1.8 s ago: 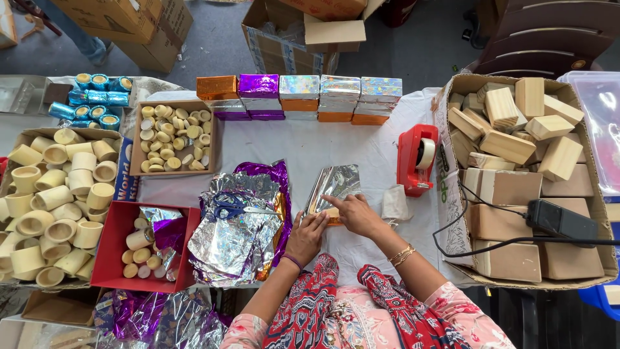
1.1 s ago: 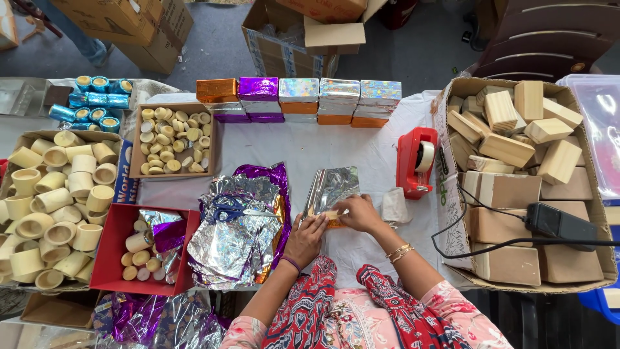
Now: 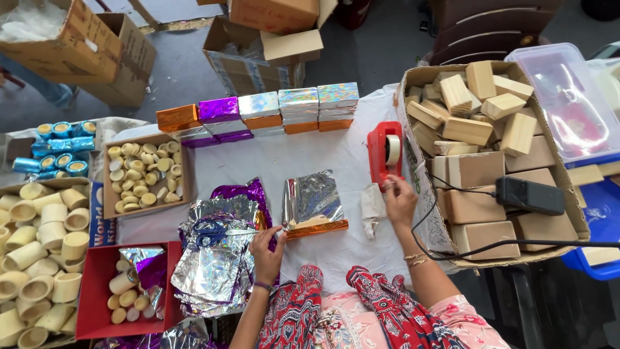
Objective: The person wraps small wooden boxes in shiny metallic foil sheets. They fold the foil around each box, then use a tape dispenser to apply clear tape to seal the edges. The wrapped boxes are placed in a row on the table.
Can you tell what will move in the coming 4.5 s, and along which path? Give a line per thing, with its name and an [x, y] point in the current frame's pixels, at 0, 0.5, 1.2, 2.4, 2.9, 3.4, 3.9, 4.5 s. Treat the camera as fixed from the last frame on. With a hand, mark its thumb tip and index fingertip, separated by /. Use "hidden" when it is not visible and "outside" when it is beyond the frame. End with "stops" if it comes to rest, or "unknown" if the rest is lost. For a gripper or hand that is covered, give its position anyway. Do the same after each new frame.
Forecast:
piece of clear tape: hidden [393, 174] [395, 177] [394, 190] [353, 212] [314, 231] [320, 229] [312, 227]
left hand: [286, 236]/[282, 229] [294, 240]/[289, 231] [301, 246]/[297, 237] [297, 241]/[293, 235] [305, 234]/[300, 225] [310, 232]/[313, 231] [318, 236]/[320, 236] [310, 231]/[303, 216]
right hand: [386, 180]/[388, 176] [395, 177]/[394, 177] [396, 182]/[399, 180] [391, 191]/[393, 189] [353, 219]/[353, 207] [323, 236]/[315, 217] [328, 225]/[322, 203] [320, 225]/[318, 225]

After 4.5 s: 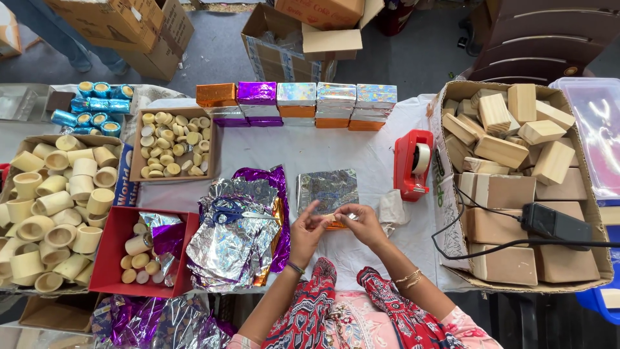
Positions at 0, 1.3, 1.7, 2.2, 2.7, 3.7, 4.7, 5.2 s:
small wooden block: [329, 218] [316, 222] [320, 221] [328, 216] [336, 222] [324, 220] [333, 220] [330, 214]
piece of clear tape: [329, 217] [314, 220] hidden hidden hidden hidden hidden hidden
left hand: [327, 221]/[322, 205] [313, 224]/[312, 219] [313, 226]/[313, 221] [330, 228]/[318, 201] [328, 234]/[332, 202] [323, 241]/[315, 211] [321, 235]/[322, 221] [320, 224]/[320, 210]
right hand: [337, 216]/[335, 216] [319, 224]/[318, 222] [315, 222]/[309, 195] [333, 202]/[329, 190] [333, 203]/[329, 191] [334, 220]/[334, 211] [337, 232]/[331, 217] [334, 203]/[332, 196]

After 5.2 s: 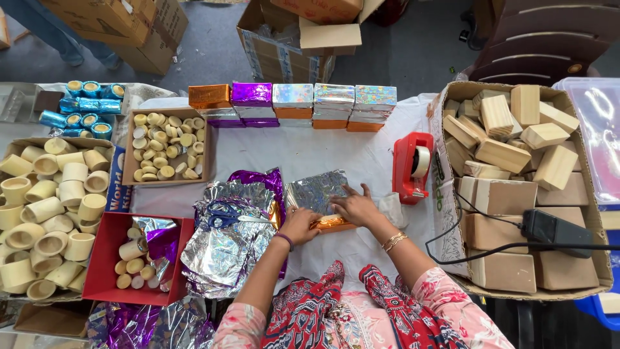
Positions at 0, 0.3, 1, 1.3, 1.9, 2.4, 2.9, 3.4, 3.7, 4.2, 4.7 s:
orange and silver foil sheet: [319, 200] [318, 200] [316, 203] [317, 208] [322, 204] [325, 207] [325, 204] [325, 198] [319, 197] [324, 192] [322, 176]
left hand: [320, 230]/[320, 215] [319, 221]/[315, 208] [312, 225]/[300, 207] [319, 242]/[301, 216] [324, 234]/[321, 214] [326, 235]/[323, 206] [321, 227]/[320, 207] [317, 208]/[315, 197] [319, 199]/[302, 178] [320, 207]/[319, 185] [317, 184]/[316, 165]
right hand: [334, 208]/[331, 201] [330, 215]/[327, 188] [339, 228]/[327, 205] [341, 231]/[329, 210] [340, 234]/[332, 210] [342, 238]/[327, 205] [339, 226]/[330, 204] [334, 212]/[329, 194] [332, 199]/[330, 190] [330, 189]/[327, 182] [331, 184]/[329, 171]

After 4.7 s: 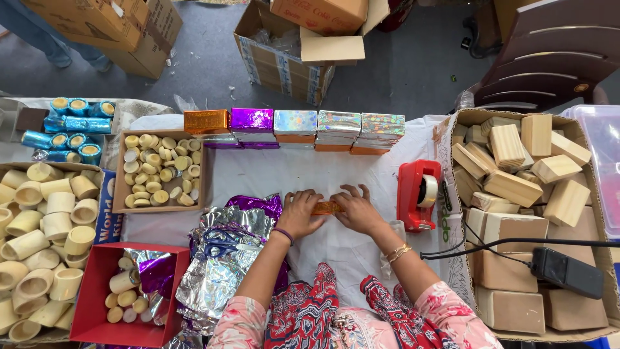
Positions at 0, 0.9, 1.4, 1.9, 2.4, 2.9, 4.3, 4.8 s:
orange and silver foil sheet: [326, 207] [328, 193] [330, 215] [330, 217] [340, 213] stops
piece of clear tape: hidden hidden hidden hidden hidden hidden [429, 223] [418, 238]
left hand: [321, 216]/[321, 196] [314, 202]/[319, 187] [319, 217]/[317, 211] [324, 228]/[319, 217] [318, 223]/[322, 213] [319, 222]/[320, 210] stops
right hand: [336, 215]/[334, 201] [340, 203]/[336, 189] [343, 223]/[336, 209] [339, 218]/[337, 214] [375, 212]/[374, 208] [430, 218]/[432, 214] [426, 222]/[438, 221] [414, 234]/[420, 232]

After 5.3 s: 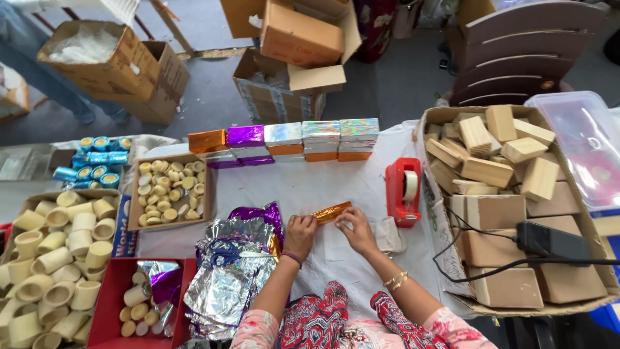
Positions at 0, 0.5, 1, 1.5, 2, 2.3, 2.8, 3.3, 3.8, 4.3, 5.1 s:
orange and silver foil sheet: [330, 212] [322, 215] [323, 214] [325, 214] [339, 208] [343, 205] [327, 242] [323, 240] [317, 238] [325, 236] [320, 242]
piece of clear tape: [338, 220] [325, 212] [326, 210] hidden hidden hidden hidden hidden hidden hidden hidden
left hand: [312, 227]/[314, 216] [311, 228]/[314, 217] [312, 228]/[314, 216] [314, 225]/[314, 214] [330, 232]/[322, 216] [335, 233]/[329, 221] [326, 255]/[316, 217] [319, 244]/[317, 232] [316, 237]/[320, 235] [301, 242]/[313, 225] [316, 241]/[322, 236]
right hand: [338, 222]/[339, 218] [320, 210]/[334, 199] [321, 212]/[332, 201] [333, 203]/[341, 197] [329, 230]/[335, 225] [335, 221]/[337, 214] [327, 253]/[326, 223] [328, 255]/[322, 232] [320, 242]/[322, 235] [333, 236]/[332, 232] [323, 246]/[325, 241]

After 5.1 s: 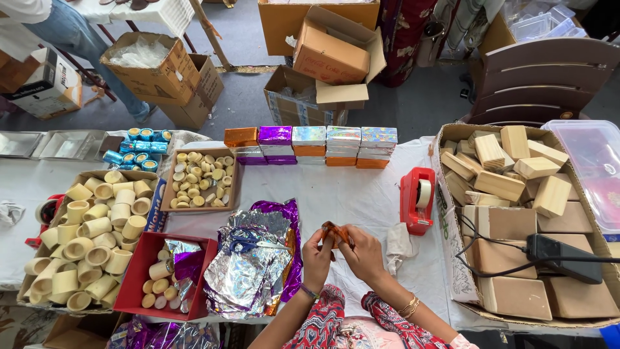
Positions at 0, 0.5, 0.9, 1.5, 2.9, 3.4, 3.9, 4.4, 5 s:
orange and silver foil sheet: [335, 234] [338, 232] [347, 236] [342, 238] [341, 248] [343, 251] [347, 251] [348, 242] [343, 215]
left hand: [332, 232]/[337, 229] [333, 232]/[338, 229] [339, 237]/[343, 228] [330, 230]/[335, 232] [343, 258]/[336, 236] [340, 256]/[339, 241] [343, 259]/[343, 247] [347, 251]/[346, 232] [345, 228]/[346, 217]
right hand: [338, 235]/[340, 232] [342, 229]/[341, 226] [351, 229]/[347, 224] [345, 248]/[356, 230] [347, 257]/[343, 244] [347, 259]/[344, 238] [349, 258]/[344, 243] [353, 247]/[350, 235] [404, 211]/[405, 203]

